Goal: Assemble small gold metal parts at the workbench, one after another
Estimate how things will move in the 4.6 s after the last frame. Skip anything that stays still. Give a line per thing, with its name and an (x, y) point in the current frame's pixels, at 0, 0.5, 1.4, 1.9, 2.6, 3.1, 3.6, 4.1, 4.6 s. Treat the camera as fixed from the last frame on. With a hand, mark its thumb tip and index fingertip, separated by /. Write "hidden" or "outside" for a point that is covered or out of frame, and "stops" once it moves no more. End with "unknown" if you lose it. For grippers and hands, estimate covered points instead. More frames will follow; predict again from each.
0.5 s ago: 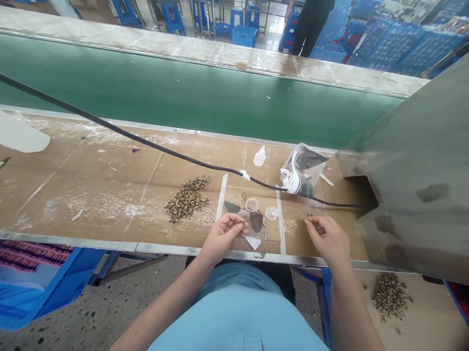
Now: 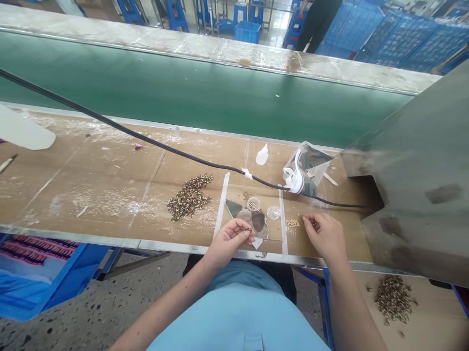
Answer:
left hand: (251, 231)/(247, 230) (251, 231)/(247, 230) (253, 235)/(250, 234) (254, 235)/(250, 235) (255, 238)/(253, 238) (256, 240)/(255, 239) (256, 240)/(255, 239) (252, 237)/(251, 235) (252, 238)/(250, 236)
right hand: (304, 216)/(304, 221) (299, 213)/(298, 217) (264, 231)/(261, 231) (263, 232)/(261, 232) (264, 236)/(260, 237) (264, 237)/(261, 239) (264, 238)/(260, 240) (262, 237)/(260, 241) (259, 238)/(257, 240)

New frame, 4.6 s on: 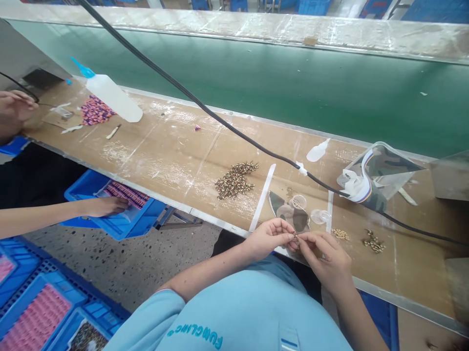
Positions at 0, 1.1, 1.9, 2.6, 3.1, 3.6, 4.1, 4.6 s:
small gold metal part: (296, 237) (296, 237) (296, 236) (295, 239) (296, 239) (296, 236) (319, 236) (299, 241)
right hand: (302, 239)/(299, 240) (304, 242)/(298, 242) (303, 242)/(299, 242) (303, 244)/(296, 238) (303, 242)/(299, 242) (301, 240)/(297, 244) (320, 240)/(318, 245) (300, 242)/(300, 251)

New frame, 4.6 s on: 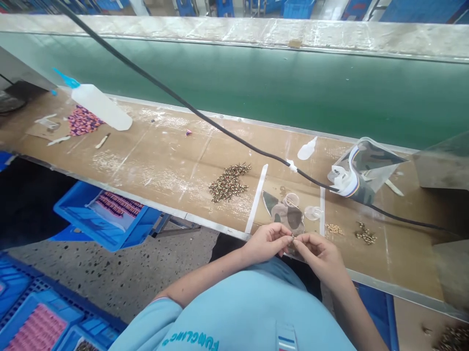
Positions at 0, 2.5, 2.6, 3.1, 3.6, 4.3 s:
thin wooden glue stick: hidden hidden (319, 218) (290, 204) (298, 206) (291, 215)
left hand: (297, 238)/(289, 239) (236, 195)/(240, 196) (235, 193)/(239, 196) (276, 208)/(275, 210) (281, 211)/(278, 210) (280, 213)/(276, 213)

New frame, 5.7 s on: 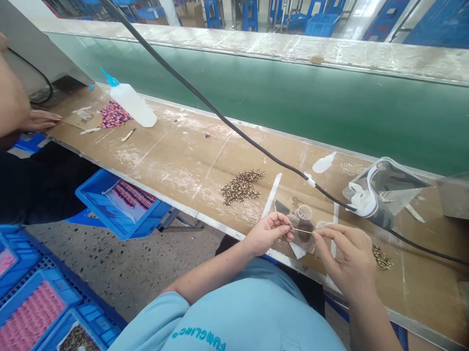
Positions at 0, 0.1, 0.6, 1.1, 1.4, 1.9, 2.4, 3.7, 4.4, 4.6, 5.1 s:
thin wooden glue stick: (306, 232) (305, 232) (304, 232) (303, 232) (318, 215) hidden hidden hidden hidden hidden hidden
small gold metal part: (292, 228) (291, 228) (292, 228) (292, 228) (294, 228) (294, 231) (308, 245) stops
left hand: (293, 227)/(288, 225) (294, 228)/(288, 226) (294, 227)/(288, 225) (294, 227)/(288, 226) (295, 227)/(289, 226) (297, 231)/(290, 229) (312, 245)/(302, 242) (311, 244)/(302, 243) (313, 243)/(303, 240) (310, 242)/(302, 239) (308, 247)/(307, 246)
right hand: (317, 234)/(317, 236) (316, 235)/(316, 235) (315, 234)/(315, 236) (315, 235)/(313, 236) (323, 218)/(320, 219) (359, 247)/(355, 251) (352, 255)/(345, 254) (347, 248)/(342, 252) (340, 253)/(335, 254) (320, 250)/(315, 250) (315, 253)/(309, 249)

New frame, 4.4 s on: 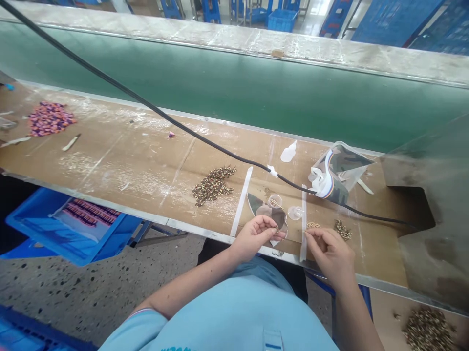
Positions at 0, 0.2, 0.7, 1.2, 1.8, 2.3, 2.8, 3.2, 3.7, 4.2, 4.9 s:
small gold metal part: (277, 230) (277, 229) (279, 230) (273, 227) stops
left hand: (281, 229)/(275, 228) (279, 228)/(274, 227) (279, 234)/(279, 233) (276, 225)/(271, 224) (272, 222)/(267, 222) (273, 223)/(267, 222) stops
right hand: (307, 234)/(305, 235) (290, 235)/(287, 235) (286, 238)/(282, 235) (285, 236)/(281, 236) (286, 242)/(284, 244) (282, 239)/(280, 242) (282, 238)/(281, 242) (302, 235)/(301, 236) (304, 235)/(302, 238) (298, 232)/(296, 235) (283, 232)/(280, 231)

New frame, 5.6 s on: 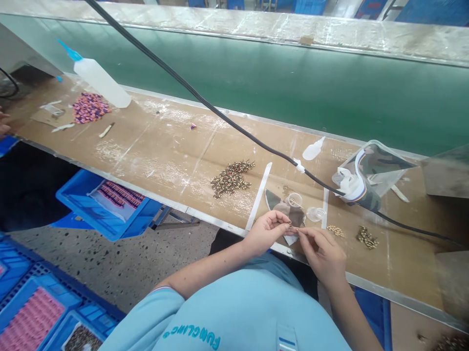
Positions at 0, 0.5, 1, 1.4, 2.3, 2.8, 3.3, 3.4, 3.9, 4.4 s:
right hand: (302, 233)/(298, 232) (300, 233)/(297, 234) (300, 233)/(297, 233) (298, 233)/(296, 236) (299, 232)/(293, 230) (297, 230)/(293, 229) (296, 239)/(289, 223) (295, 240)/(288, 224) (300, 232)/(297, 229) (296, 230)/(294, 234)

